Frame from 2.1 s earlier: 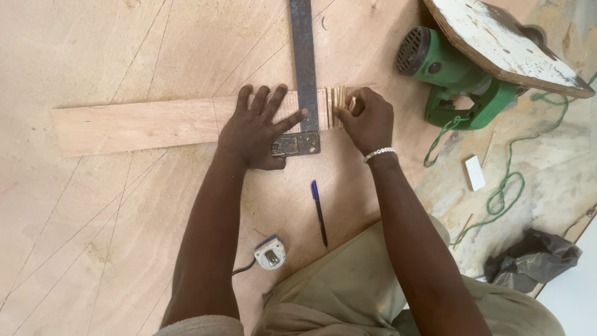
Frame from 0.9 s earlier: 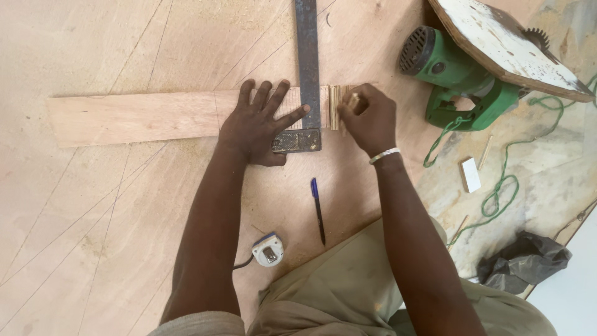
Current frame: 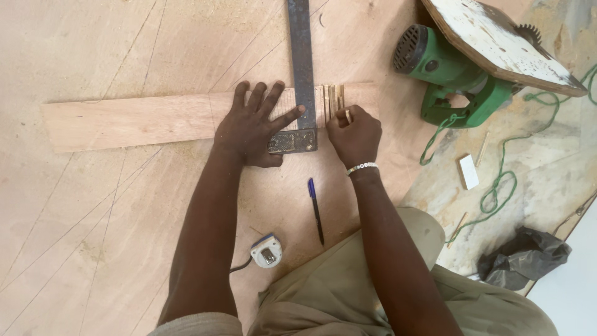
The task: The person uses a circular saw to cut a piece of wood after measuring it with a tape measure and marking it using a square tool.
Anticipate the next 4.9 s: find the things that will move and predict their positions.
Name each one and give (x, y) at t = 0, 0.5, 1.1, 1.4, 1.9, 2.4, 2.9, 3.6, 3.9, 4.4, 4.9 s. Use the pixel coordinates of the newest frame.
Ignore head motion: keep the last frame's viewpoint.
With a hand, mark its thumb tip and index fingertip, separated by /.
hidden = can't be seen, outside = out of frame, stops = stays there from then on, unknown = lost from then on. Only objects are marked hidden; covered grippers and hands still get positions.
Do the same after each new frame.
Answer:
thin plywood sliver: (346, 113) (343, 115) (344, 108) (370, 112) (344, 118) (348, 120) (344, 114) (342, 106) stops
right hand: (335, 117)/(339, 117) (331, 117)/(334, 113) (340, 127)/(344, 107) (360, 120)/(367, 90) (349, 95)/(352, 90) (357, 106)/(354, 103) (350, 105)/(353, 86) (344, 95)/(348, 89) (338, 95)/(345, 86) (338, 131)/(340, 79) (338, 129)/(339, 79)

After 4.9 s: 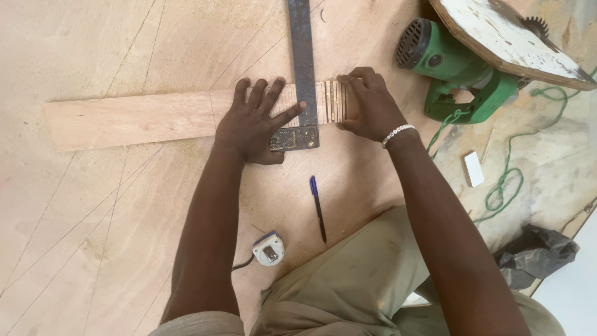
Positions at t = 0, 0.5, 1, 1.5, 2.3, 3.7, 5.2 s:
kerf-cut plywood plank: (211, 113) (211, 113) (211, 112) (211, 113) (213, 114) (213, 111) (194, 92)
metal try square: (305, 86) (309, 87) (312, 86) (315, 89) (334, 89) (332, 93) (382, 134)
left hand: (279, 157)/(303, 105) (279, 157)/(303, 105) (279, 159)/(304, 105) (279, 158)/(302, 105) (278, 156)/(299, 105) (277, 154)/(299, 102) (268, 96)/(286, 72)
right hand: (338, 128)/(339, 76) (335, 130)/(334, 77) (330, 134)/(330, 76) (341, 123)/(340, 75) (354, 126)/(361, 74) (362, 100)/(376, 76) (352, 168)/(364, 144)

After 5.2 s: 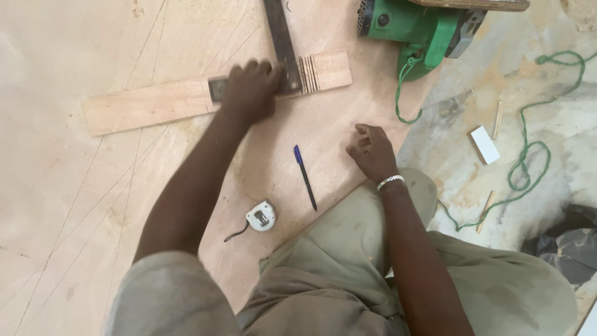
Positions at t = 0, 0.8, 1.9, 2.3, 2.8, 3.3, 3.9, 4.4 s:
kerf-cut plywood plank: (205, 96) (223, 96) (396, 147) (452, 189) (520, 224) (533, 240) (560, 242) (556, 235)
metal try square: (285, 54) outside stops
left hand: (264, 94)/(276, 73) (284, 109)/(291, 63) (417, 175)/(479, 126) (460, 197)/(509, 130) (529, 228)/(573, 144) (529, 254)/(574, 180) (533, 266)/(581, 199) (530, 261)/(581, 210)
right hand: (348, 149)/(358, 126) (365, 144)/(368, 121) (507, 179)/outside (573, 199)/outside outside outside outside outside

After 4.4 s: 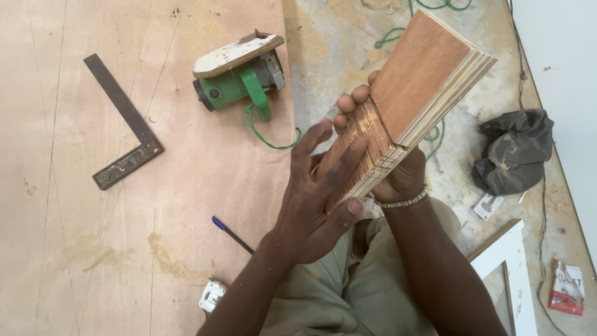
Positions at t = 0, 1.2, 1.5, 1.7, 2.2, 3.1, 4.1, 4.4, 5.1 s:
kerf-cut plywood plank: (334, 175) (332, 185) (331, 185) (332, 184) (336, 185) (342, 182) (348, 189) (344, 195) (338, 212)
left hand: (358, 200)/(358, 148) (371, 177)/(360, 149) (370, 178)/(345, 137) (371, 178)/(345, 141) (373, 185)/(352, 148) (390, 194)/(354, 145) (399, 204)/(368, 134) (409, 206)/(355, 142) (332, 204)/(322, 218)
right hand: (401, 130)/(374, 84) (399, 133)/(373, 88) (395, 136)/(374, 92) (396, 138)/(374, 91) (406, 154)/(375, 93) (448, 176)/(401, 96) (418, 181)/(380, 104) (430, 182)/(374, 123) (454, 183)/(427, 125)

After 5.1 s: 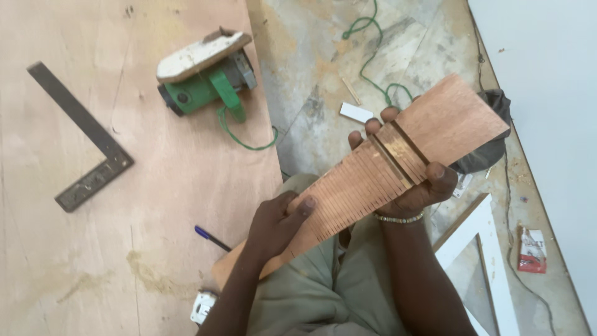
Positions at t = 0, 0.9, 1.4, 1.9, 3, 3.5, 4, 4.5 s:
kerf-cut plywood plank: (322, 207) (304, 245) (293, 271) (302, 282) (306, 289) stops
left hand: (315, 198)/(306, 210) (345, 224)/(312, 223) (405, 196)/(384, 179) (413, 206)/(408, 198) (409, 207)/(404, 201) (408, 210)/(404, 199) (411, 208)/(403, 198) (400, 213)/(400, 197)
right hand: (436, 172)/(406, 114) (445, 210)/(440, 194) (424, 215)/(419, 198) (420, 218)/(409, 203) (418, 230)/(407, 208) (419, 231)/(408, 211) stops

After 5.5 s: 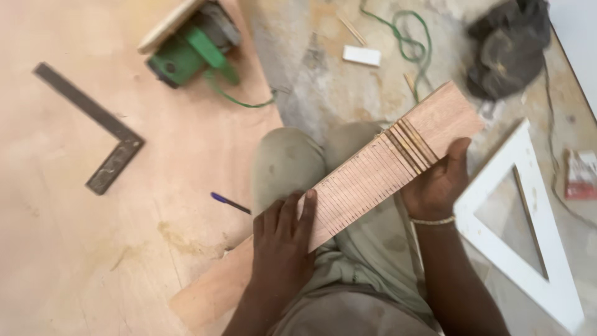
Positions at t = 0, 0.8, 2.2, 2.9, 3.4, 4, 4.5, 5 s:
kerf-cut plywood plank: (312, 213) (181, 190) (188, 189) stops
white tape measure: (227, 251) (227, 251) (201, 189) (160, 211) (159, 211) (159, 210) (158, 212) (186, 252)
left hand: (307, 247)/(309, 195) (167, 217)/(156, 174) (225, 183)/(221, 176) (179, 200)/(176, 205) (176, 201)/(175, 205) (176, 199)/(174, 202) (176, 198)/(174, 203) (217, 234)/(175, 240)
right hand: (471, 143)/(440, 112) (237, 138)/(237, 116) (226, 167)/(227, 174) (249, 115)/(260, 112) (247, 116)/(258, 110) (249, 122)/(255, 110) (260, 122)/(265, 100) (259, 120)/(265, 95)

